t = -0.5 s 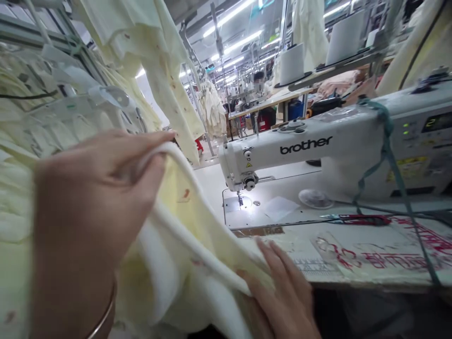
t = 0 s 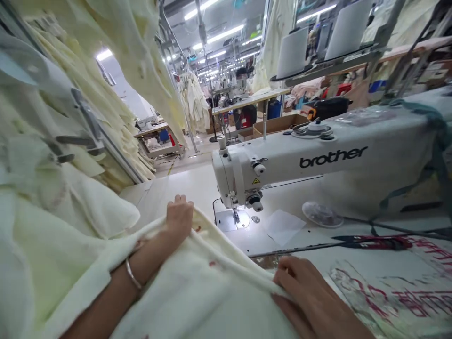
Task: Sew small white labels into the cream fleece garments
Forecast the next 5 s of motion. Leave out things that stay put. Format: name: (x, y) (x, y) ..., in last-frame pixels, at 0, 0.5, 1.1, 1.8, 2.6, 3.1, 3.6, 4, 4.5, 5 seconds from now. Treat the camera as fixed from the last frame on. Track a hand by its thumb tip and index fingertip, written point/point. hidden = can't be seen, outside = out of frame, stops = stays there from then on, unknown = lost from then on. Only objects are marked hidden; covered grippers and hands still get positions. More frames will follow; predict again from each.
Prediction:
cream fleece garment: (177, 282) (179, 264) (177, 266) (177, 256) (187, 247) (183, 251) (179, 254) (179, 247) (181, 238) (176, 238)
left hand: (190, 207)/(192, 209) (236, 278)/(236, 274) (269, 286)/(261, 272) (258, 268)/(256, 272) (230, 221)/(225, 221) unknown

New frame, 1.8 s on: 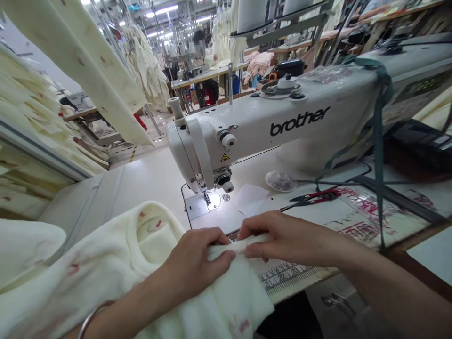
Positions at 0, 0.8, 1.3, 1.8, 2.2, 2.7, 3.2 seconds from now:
cream fleece garment: (134, 273) (152, 250) (147, 255) (143, 260) (141, 253) (141, 243) (136, 243)
left hand: (232, 253)/(230, 256) (200, 206)/(194, 208) unknown

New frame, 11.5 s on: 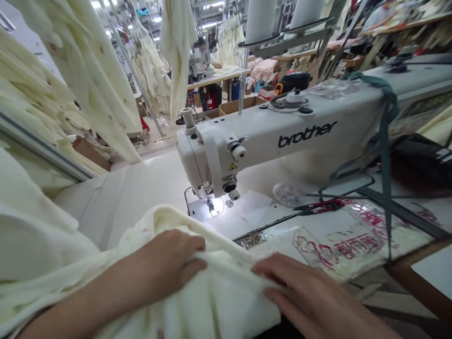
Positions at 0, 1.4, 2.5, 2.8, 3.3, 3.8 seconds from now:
cream fleece garment: (155, 278) (148, 267) (155, 252) (152, 256) (147, 263) (142, 270)
left hand: (198, 260)/(195, 267) (233, 255)/(231, 249) unknown
right hand: (273, 290)/(260, 282) (244, 253)/(250, 250) (227, 208)/(228, 204) unknown

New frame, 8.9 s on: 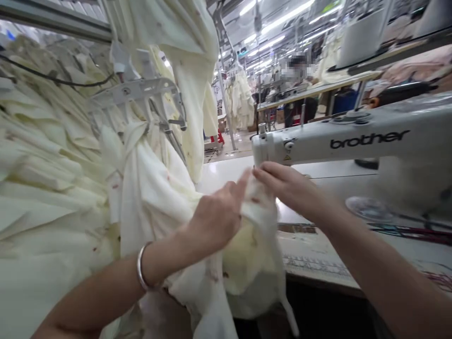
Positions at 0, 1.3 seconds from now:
cream fleece garment: (201, 235) (161, 218)
right hand: (252, 168)/(257, 185) (256, 287)/(245, 281)

